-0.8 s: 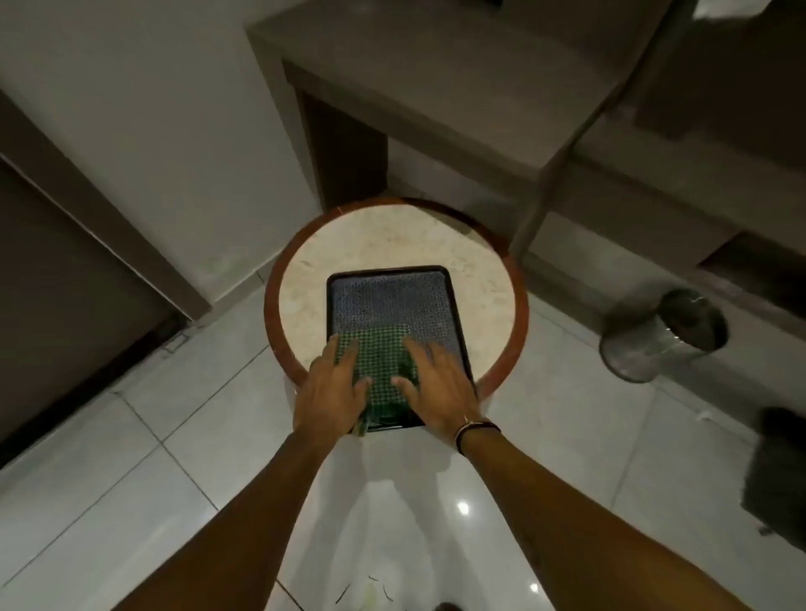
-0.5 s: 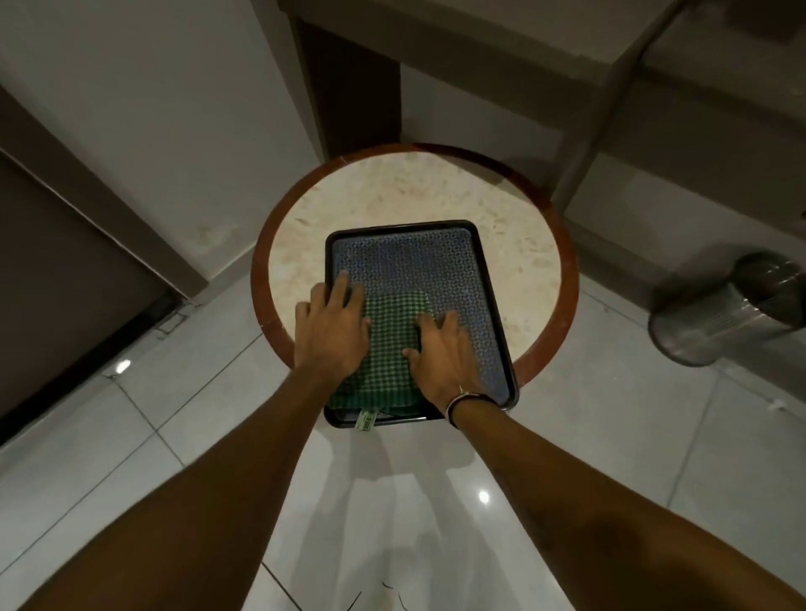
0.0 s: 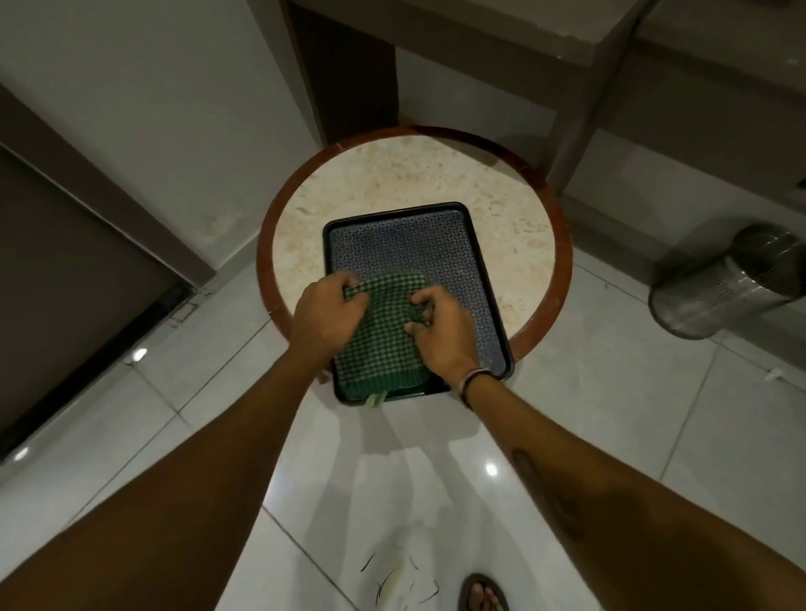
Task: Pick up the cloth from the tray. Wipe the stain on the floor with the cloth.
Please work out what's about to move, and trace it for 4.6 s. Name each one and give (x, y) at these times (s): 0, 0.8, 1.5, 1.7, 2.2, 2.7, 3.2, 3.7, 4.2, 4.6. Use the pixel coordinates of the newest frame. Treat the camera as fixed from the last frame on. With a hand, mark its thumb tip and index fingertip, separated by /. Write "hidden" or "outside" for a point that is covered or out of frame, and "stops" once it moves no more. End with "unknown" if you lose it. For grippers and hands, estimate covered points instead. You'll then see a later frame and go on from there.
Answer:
green checkered cloth: (383, 336) outside outside outside outside outside outside outside outside (421, 571)
left hand: (359, 296)/(358, 302) outside outside outside outside/(343, 606) outside/(342, 605) outside/(343, 606) outside/(345, 607) outside/(339, 606) outside/(325, 602)
right hand: (416, 327)/(418, 306) outside outside outside outside outside outside outside/(434, 607) outside (395, 577)/(423, 548)

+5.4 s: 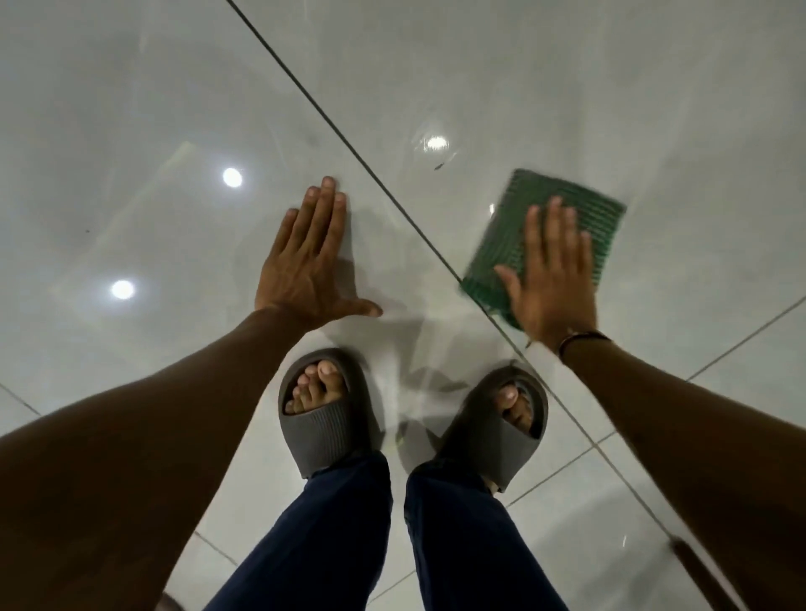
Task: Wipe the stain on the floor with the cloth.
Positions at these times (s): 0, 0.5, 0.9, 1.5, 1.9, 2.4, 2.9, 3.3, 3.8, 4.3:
green checkered cloth: (543, 247) (504, 262) (418, 155) (536, 61) (544, 197) (432, 195) (402, 114) (489, 289) (395, 283) (518, 266)
left hand: (396, 312)/(337, 190) (393, 314)/(337, 188) (394, 305)/(337, 189) (404, 268)/(356, 161) (391, 262)/(340, 157) (391, 264)/(344, 155) (340, 277)/(260, 182) (335, 331)/(264, 212) (317, 322)/(275, 194) (478, 285)/(458, 221)
right hand: (497, 266)/(540, 212) (464, 284)/(491, 220) (374, 178)/(400, 105) (478, 48)/outside (497, 204)/(542, 143) (385, 214)/(407, 138) (347, 122)/(397, 50) (440, 306)/(471, 242) (355, 314)/(352, 249) (521, 262)/(595, 233)

